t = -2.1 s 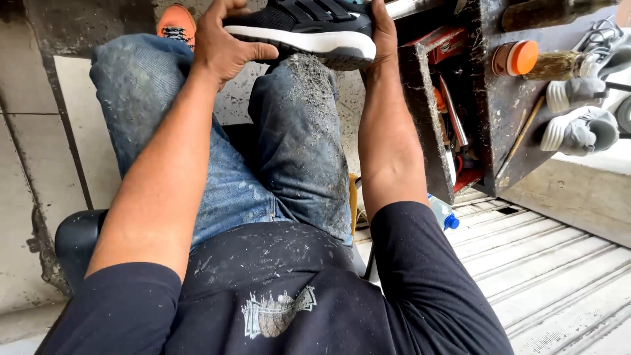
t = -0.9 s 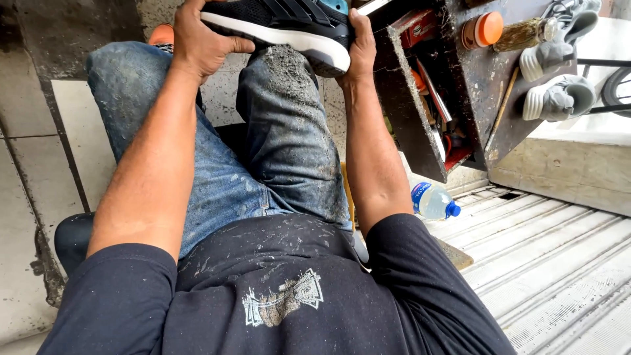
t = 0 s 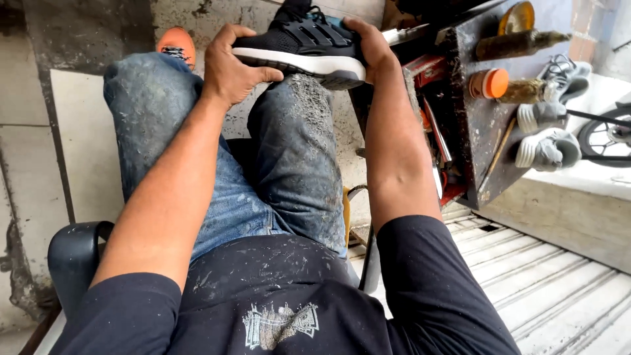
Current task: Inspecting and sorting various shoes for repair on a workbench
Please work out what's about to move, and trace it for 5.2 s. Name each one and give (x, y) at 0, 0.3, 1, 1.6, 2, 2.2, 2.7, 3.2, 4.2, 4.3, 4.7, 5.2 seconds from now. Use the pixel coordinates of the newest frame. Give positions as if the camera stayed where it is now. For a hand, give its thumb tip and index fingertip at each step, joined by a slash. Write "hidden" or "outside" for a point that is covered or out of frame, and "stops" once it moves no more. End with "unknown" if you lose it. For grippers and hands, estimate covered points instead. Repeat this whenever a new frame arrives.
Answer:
black sneaker with white sole: (301, 47) (294, 45) (290, 42) (286, 35) (289, 38) (286, 44) (285, 26) (391, 114) (318, 123) (312, 127) (334, 146) (292, 68)
teal shoe last with tan toe: (333, 22) (334, 25) (343, 31) (345, 34) (347, 28) (343, 32) (350, 30) hidden hidden hidden (361, 164) (498, 160)
left hand: (280, 72)/(253, 35) (277, 67)/(248, 30) (271, 67)/(243, 26) (269, 66)/(238, 26) (270, 65)/(243, 24) (270, 65)/(242, 23) (267, 55)/outside (537, 264)/outside (345, 168)/(354, 66) (341, 179)/(360, 69) (341, 196)/(372, 106) (286, 76)/(309, 25)
right hand: (345, 19)/(335, 33) (347, 29)/(333, 42) (363, 44)/(344, 52) (363, 45)/(341, 45) (362, 41)/(347, 39) (359, 44)/(350, 56) (362, 66)/(370, 61) (361, 143)/(377, 113) (348, 164)/(354, 138) (346, 167)/(350, 142) (372, 174)/(374, 152) (502, 185)/(521, 173)

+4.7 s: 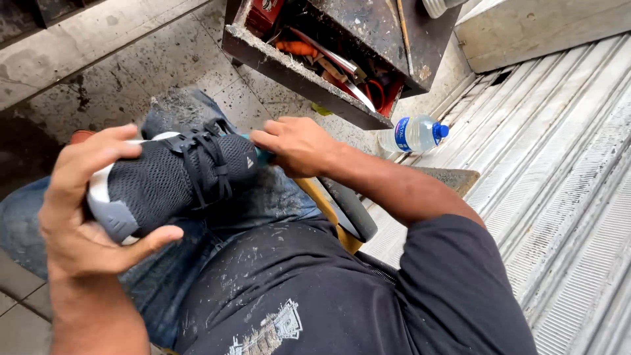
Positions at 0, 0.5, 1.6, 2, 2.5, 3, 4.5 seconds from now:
black sneaker with white sole: (173, 179) (109, 130) (337, 30) outside outside stops
teal shoe last with tan toe: (258, 153) (396, 43) stops
black sneaker with white sole: hidden hidden hidden hidden hidden outside (172, 75)
left hand: (176, 234)/(116, 147) (61, 165)/(56, 100) (230, 98)/(212, 21) (147, 158)/(101, 114) (116, 194)/(39, 179) (109, 194)/(59, 183) unknown
right hand: (270, 156)/(252, 138) (416, 66)/(427, 38) (362, 118)/(390, 91) outside outside outside (198, 15)/(199, 14)

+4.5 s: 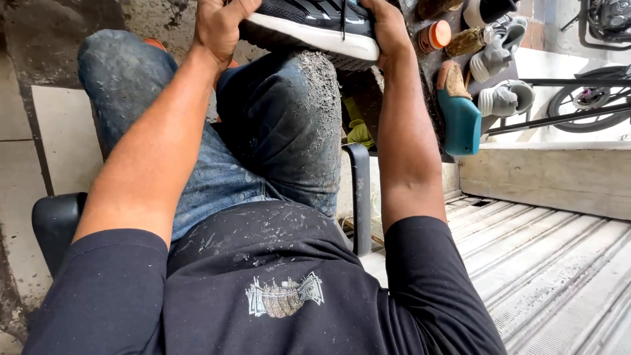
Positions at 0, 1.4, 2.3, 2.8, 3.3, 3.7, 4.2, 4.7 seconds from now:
black sneaker with white sole: (311, 27) (281, 26) (275, 22) (279, 23) (271, 19) (271, 8) (284, 9) (283, 12)
teal shoe last: hidden (327, 1) (323, 6) outside outside outside outside outside
right hand: outside/(361, 0) (354, 10)/outside (340, 16)/(338, 21) (340, 8)/(335, 3) (315, 2)/(313, 2) outside/(329, 6) outside outside

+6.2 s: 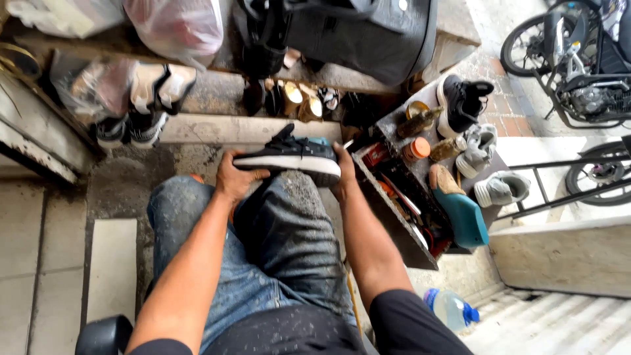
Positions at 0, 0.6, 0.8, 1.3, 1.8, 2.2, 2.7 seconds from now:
right hand: (332, 146)/(324, 150) (309, 150)/(312, 159) (315, 152)/(315, 159) (317, 152)/(316, 159) stops

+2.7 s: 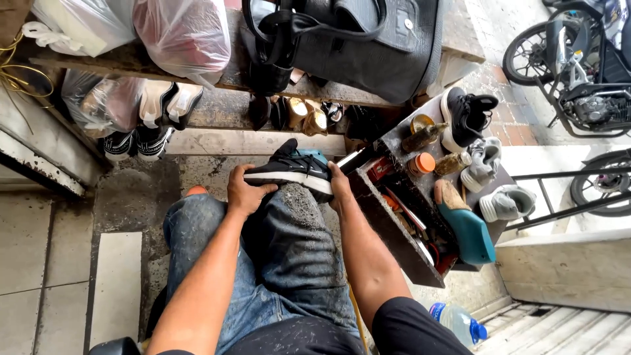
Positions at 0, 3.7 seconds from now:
black sneaker with white sole: (290, 172) (322, 185)
left hand: (278, 184)/(252, 165) (317, 196)/(311, 167)
right hand: (325, 159)/(322, 168) (362, 250)/(343, 219)

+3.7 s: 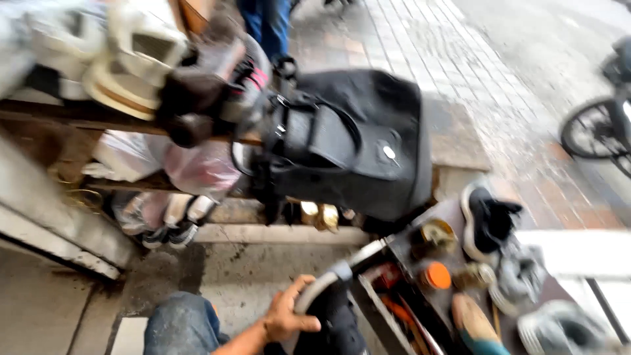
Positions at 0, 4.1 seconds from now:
teal shoe last with tan toe: (479, 330) (528, 164)
right hand: outside/(355, 349) (509, 196)/(556, 189)

